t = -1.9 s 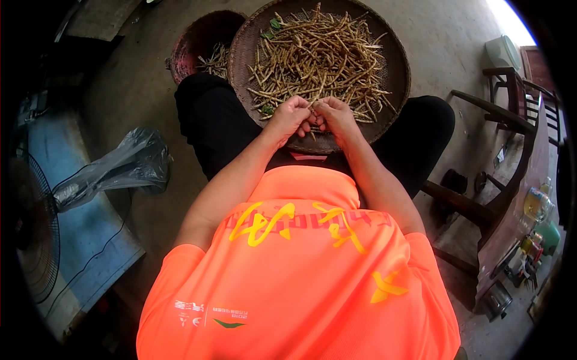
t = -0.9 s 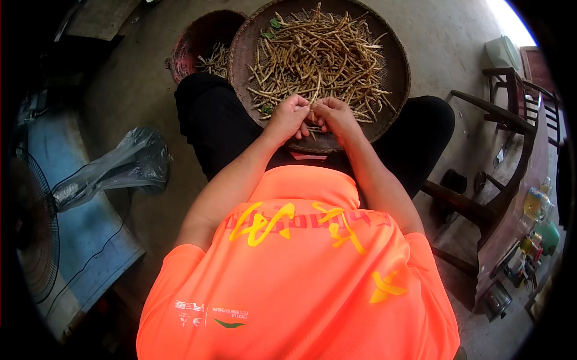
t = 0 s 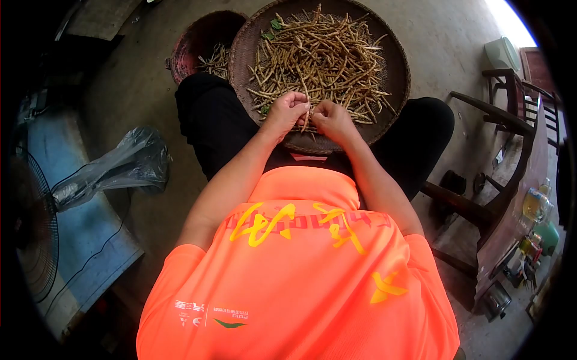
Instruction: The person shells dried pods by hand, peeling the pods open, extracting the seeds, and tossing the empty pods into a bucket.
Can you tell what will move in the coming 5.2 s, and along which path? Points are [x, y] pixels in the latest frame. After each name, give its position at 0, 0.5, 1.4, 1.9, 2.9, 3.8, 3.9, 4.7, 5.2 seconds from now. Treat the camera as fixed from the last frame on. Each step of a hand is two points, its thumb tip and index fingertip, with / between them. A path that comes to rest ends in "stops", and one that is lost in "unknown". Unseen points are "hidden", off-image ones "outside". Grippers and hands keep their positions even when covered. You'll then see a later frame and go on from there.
dried bean pod: [307, 104] [314, 103] [313, 108] [312, 115] [315, 124] [310, 124] [308, 123] [312, 114] [310, 113]
left hand: [308, 104]/[309, 101] [311, 109]/[315, 100] [309, 104]/[313, 103] [312, 104]/[312, 109] [315, 111]/[314, 118] [315, 111]/[315, 119] [313, 111]/[314, 118] [310, 110]/[308, 115] [309, 113]/[304, 116]
right hand: [314, 116]/[318, 118] [314, 105]/[314, 109] [315, 106]/[318, 111] [315, 110]/[319, 114] [316, 103]/[314, 109] [320, 105]/[316, 98] [320, 107]/[315, 99] [321, 107]/[315, 105] [316, 115]/[314, 110]

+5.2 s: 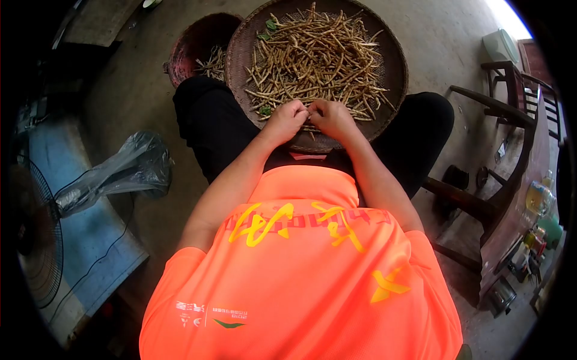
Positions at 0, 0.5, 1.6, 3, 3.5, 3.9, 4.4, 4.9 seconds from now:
dried bean pod: [307, 112] [311, 109] [310, 108] [306, 108] [308, 108] [310, 98] [307, 101] [305, 103]
left hand: [307, 112]/[302, 115] [304, 109]/[301, 113] [302, 111]/[309, 110] [305, 111]/[303, 116] [307, 112]/[307, 115] [300, 104]/[302, 105] [303, 109]/[308, 104] [303, 107]/[308, 105]
right hand: [313, 114]/[312, 109] [321, 103]/[317, 94] [320, 100]/[318, 99] [312, 112]/[311, 105] [312, 109]/[313, 106] [331, 96]/[332, 90] [318, 102]/[317, 94] [314, 105]/[314, 97]

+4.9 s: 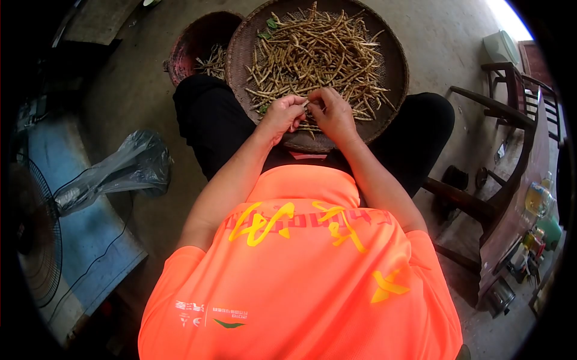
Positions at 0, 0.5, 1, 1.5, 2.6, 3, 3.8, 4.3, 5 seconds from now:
dried bean pod: [306, 103] [311, 102] [312, 96] [311, 99] [256, 66] [189, 49] hidden hidden hidden
left hand: [303, 106]/[309, 104] [304, 106]/[308, 103] [305, 105]/[306, 107] [304, 107]/[308, 108] [258, 72]/[261, 71] [196, 48]/[188, 46] [258, 98]/[254, 96] [308, 105]/[308, 106] [306, 102]/[305, 103]
right hand: [314, 105]/[315, 97] [313, 105]/[315, 110] [317, 99]/[320, 103] [310, 111]/[316, 108] [318, 107]/[315, 104] [317, 105]/[313, 104] [319, 102]/[315, 99] [314, 101]/[313, 102] [312, 96]/[310, 100]

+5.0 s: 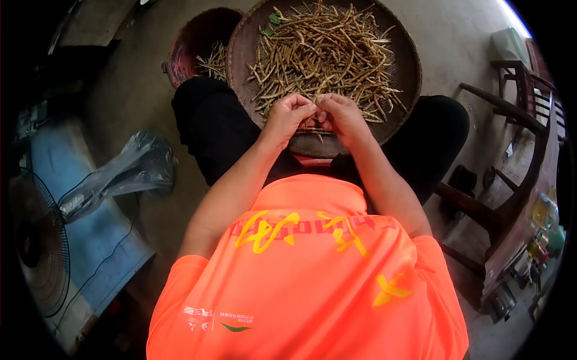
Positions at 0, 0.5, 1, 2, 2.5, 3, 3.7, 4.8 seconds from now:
left hand: [314, 105]/[312, 107] [317, 104]/[315, 107] [311, 101]/[312, 108] [314, 97]/[312, 107] [311, 97]/[311, 105] [310, 98]/[310, 106] [311, 94]/[313, 104] [315, 100]/[319, 104]
right hand: [320, 99]/[318, 103] [323, 101]/[321, 105] [320, 100]/[318, 103] [323, 94]/[319, 99] [321, 93]/[315, 100] [317, 98]/[315, 102] [318, 96]/[317, 101] [331, 87]/[329, 91]

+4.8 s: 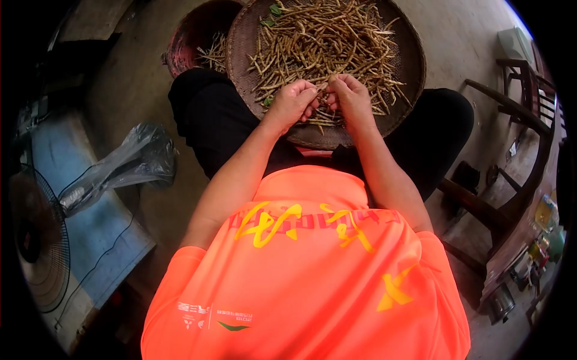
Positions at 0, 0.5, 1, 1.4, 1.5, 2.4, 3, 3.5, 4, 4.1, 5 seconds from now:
dried bean pod: [322, 88] [317, 89] [315, 90] [318, 91] [319, 91] [313, 103] [310, 107] [310, 107] [310, 107] [309, 108] [315, 111]
right hand: [333, 78]/[330, 81] [322, 85]/[323, 89] [321, 88]/[322, 92] [325, 84]/[325, 88] [328, 82]/[328, 85] [317, 94]/[323, 96] [320, 94]/[319, 98] [321, 94]/[320, 92] [320, 89]/[319, 91] stops

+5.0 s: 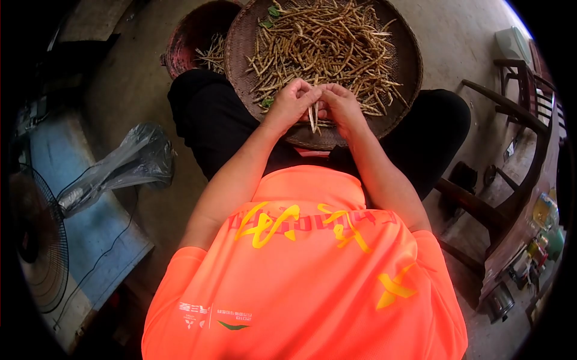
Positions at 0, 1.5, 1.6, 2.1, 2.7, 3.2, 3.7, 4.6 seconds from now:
dried bean pod: [313, 112] [312, 92] [313, 92] [313, 93] [318, 94] [307, 85] stops
right hand: [319, 90]/[318, 92] [319, 93]/[318, 86] [318, 93]/[318, 86] [319, 89]/[317, 90] [330, 81]/[327, 84] [324, 84]/[322, 86] [321, 87]/[318, 89] [318, 95]/[313, 91]

